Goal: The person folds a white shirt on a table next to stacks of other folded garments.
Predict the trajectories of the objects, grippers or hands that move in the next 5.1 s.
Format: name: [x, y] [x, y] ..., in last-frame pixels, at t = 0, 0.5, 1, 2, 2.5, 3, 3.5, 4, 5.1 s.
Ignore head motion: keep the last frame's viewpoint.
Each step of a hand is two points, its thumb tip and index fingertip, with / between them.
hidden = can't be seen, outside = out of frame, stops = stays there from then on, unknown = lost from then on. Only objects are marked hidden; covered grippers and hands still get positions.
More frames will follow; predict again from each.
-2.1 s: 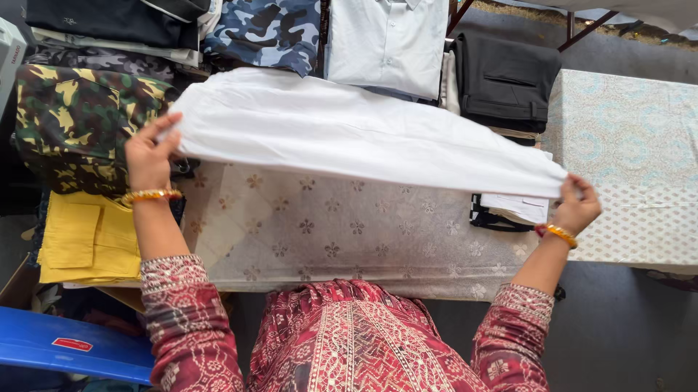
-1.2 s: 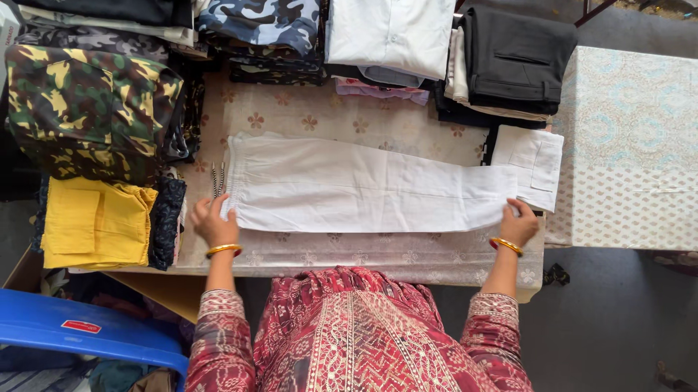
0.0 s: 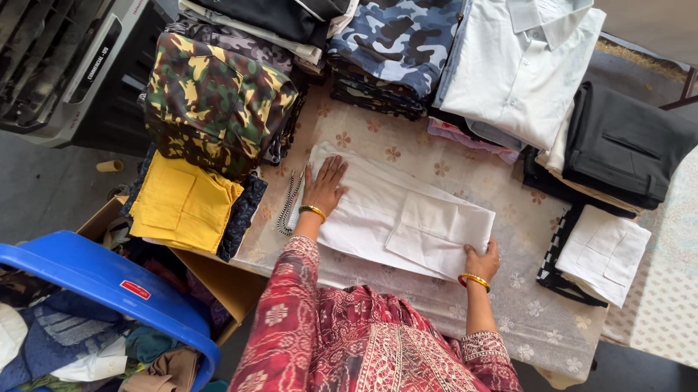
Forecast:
white drawstring trousers: [393, 216] [389, 207] [389, 211] [386, 216] [378, 215] [378, 212] [380, 209] [382, 209] [386, 213]
left hand: [350, 190]/[349, 163] [325, 159]/[335, 139] [334, 165]/[330, 160] [410, 238]/[422, 223] [337, 224]/[346, 197] [377, 222]/[379, 195] [369, 213]/[368, 185] [304, 212]/[313, 193] [335, 205]/[327, 216]
right hand: [466, 243]/[487, 236] [460, 236]/[477, 230] [466, 236]/[481, 231] [437, 245]/[454, 229] [412, 244]/[421, 226] [415, 225]/[432, 202] [437, 221]/[461, 202] [438, 241]/[463, 220] [437, 254]/[456, 231]

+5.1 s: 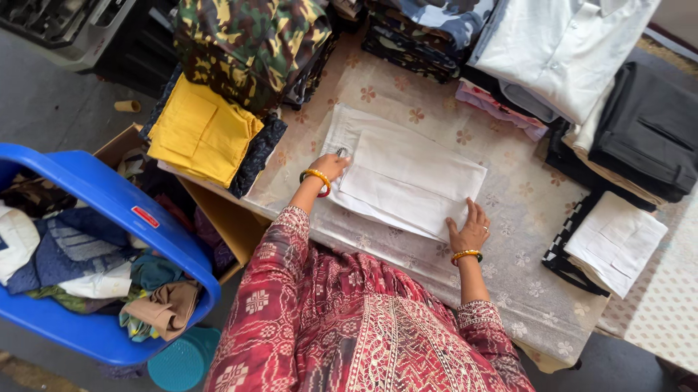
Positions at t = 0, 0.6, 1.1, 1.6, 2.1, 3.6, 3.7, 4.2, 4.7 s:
white drawstring trousers: [401, 174] [397, 167] [395, 167] [384, 161] [352, 152] [432, 164] [432, 166] [431, 161] [435, 158]
left hand: [350, 160]/[341, 171] [375, 173]/[372, 151] [331, 167]/[339, 144] [356, 172]/[357, 157] [327, 151]/[323, 141] [408, 169]/[410, 139] [406, 158]/[406, 128] [426, 137]/[427, 108] [430, 133]/[432, 104]
right hand: [447, 221]/[469, 200] [445, 220]/[465, 197] [439, 212]/[461, 192] [419, 191]/[434, 178] [365, 205]/[375, 173] [418, 192]/[434, 172] [433, 187]/[453, 169] [453, 160]/[476, 143] [457, 157]/[480, 139]

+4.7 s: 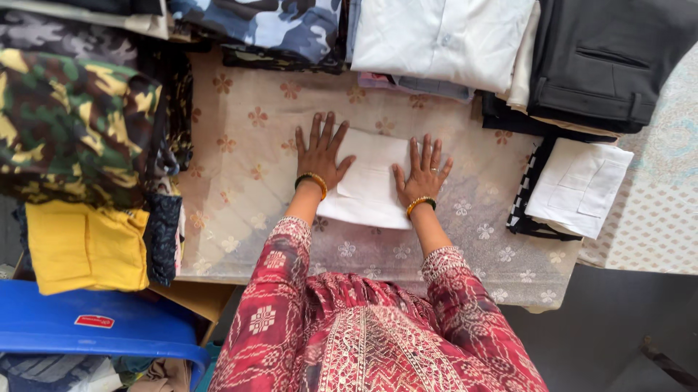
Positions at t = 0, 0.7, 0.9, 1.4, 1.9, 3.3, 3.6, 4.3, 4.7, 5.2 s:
white drawstring trousers: [369, 180] [374, 204] [374, 209] [376, 200] [374, 216] [633, 237] [588, 199] [609, 186] stops
tan brown garment: [169, 376] [169, 376] [169, 376] [169, 376] [169, 376] [169, 376] [169, 376] [169, 376] [169, 376] [187, 391]
left hand: [354, 157]/[344, 121] [330, 221]/[301, 207] [333, 226]/[300, 205] [328, 214]/[309, 197] [328, 226]/[322, 210] [560, 246]/[571, 209] [490, 243]/[499, 209] [386, 267]/[387, 236] [250, 327]/[243, 319] [162, 381]/[162, 388]
right hand: [395, 166]/[414, 138] [396, 243]/[389, 233] [395, 239]/[389, 236] [394, 245]/[388, 234] [418, 243]/[408, 236] [639, 265]/[667, 250] [564, 227]/[604, 212] [518, 230]/[531, 196] [404, 258]/[403, 230] [382, 255]/[380, 231]

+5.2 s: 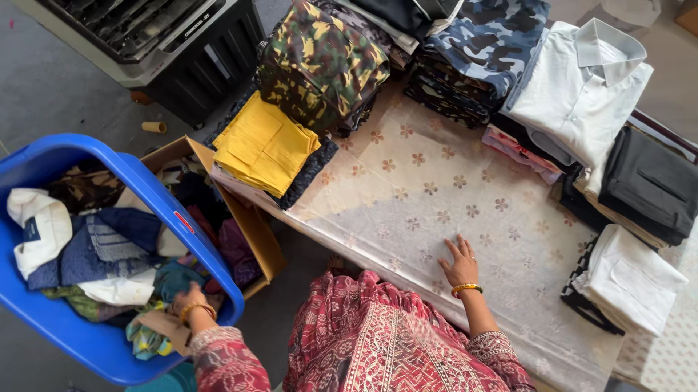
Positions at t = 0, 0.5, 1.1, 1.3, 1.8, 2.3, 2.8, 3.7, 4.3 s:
white long-sleeved shirt: [118, 289] [118, 289] [118, 289] [118, 289] [122, 255] [103, 241] [362, 221] [657, 274] [554, 260]
dark blue cloth: [100, 248] [100, 248] [100, 248] [100, 248] [100, 248] [98, 219] [332, 147] [388, 169] [371, 185]
tan brown garment: [169, 324] [160, 318] [189, 300] [190, 295] [190, 295] [190, 295] [190, 295] [190, 295] hidden
left hand: [193, 273]/[181, 285] [188, 243]/[177, 251] [144, 262]/[136, 265] [144, 254]/[139, 257] [123, 239]/[123, 241] [69, 239]/[72, 230] [402, 272]/[410, 277] [401, 214]/[403, 198] [375, 171]/[363, 177]
right hand: [437, 258]/[444, 235] [424, 258]/[436, 234] [429, 253]/[435, 236] [430, 250]/[435, 237] [430, 253]/[435, 237] [431, 247]/[436, 239] [371, 258]/[368, 227] [520, 262]/[537, 252] [471, 276]/[480, 253]

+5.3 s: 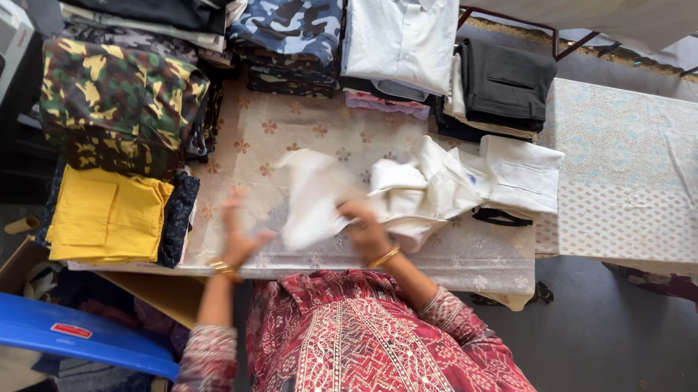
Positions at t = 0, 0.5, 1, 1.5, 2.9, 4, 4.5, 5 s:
white long-sleeved shirt: [398, 196] [353, 200] [343, 201] [338, 205] [412, 190] [356, 171] [350, 183] [329, 192]
left hand: [260, 227]/[239, 202] [279, 221]/[276, 206] [270, 214]/[257, 206] [347, 225]/[343, 199] [435, 232]/[453, 195] [227, 202]/[224, 193] [264, 205]/[236, 187] [217, 231]/[197, 210]
right hand: [344, 224]/[336, 216] [394, 246]/[385, 216] [431, 201]/[461, 202] [355, 241]/[348, 216] [447, 179]/[475, 166] [305, 178]/[293, 149] [409, 225]/[420, 206] [425, 191]/[426, 184]

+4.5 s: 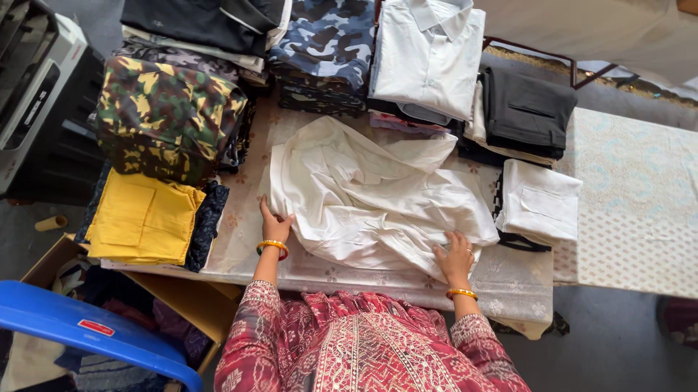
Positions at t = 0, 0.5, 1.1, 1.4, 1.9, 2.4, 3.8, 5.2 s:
white long-sleeved shirt: [376, 201] [356, 209] [351, 200] [351, 178] [355, 172] [353, 154] [354, 185] [339, 186]
left hand: [291, 216]/[266, 196] [246, 238]/[230, 216] [285, 168]/[274, 147] [246, 129]/[245, 123] [312, 212]/[307, 191] [263, 188]/[264, 191] [263, 233]/[253, 227] [263, 234]/[254, 210]
right hand: [431, 246]/[443, 229] [449, 214]/[451, 207] [439, 186]/[445, 176] [461, 158]/[464, 158] [400, 242]/[402, 212] [451, 144]/[458, 130] [479, 254]/[483, 249] [441, 240]/[452, 229]

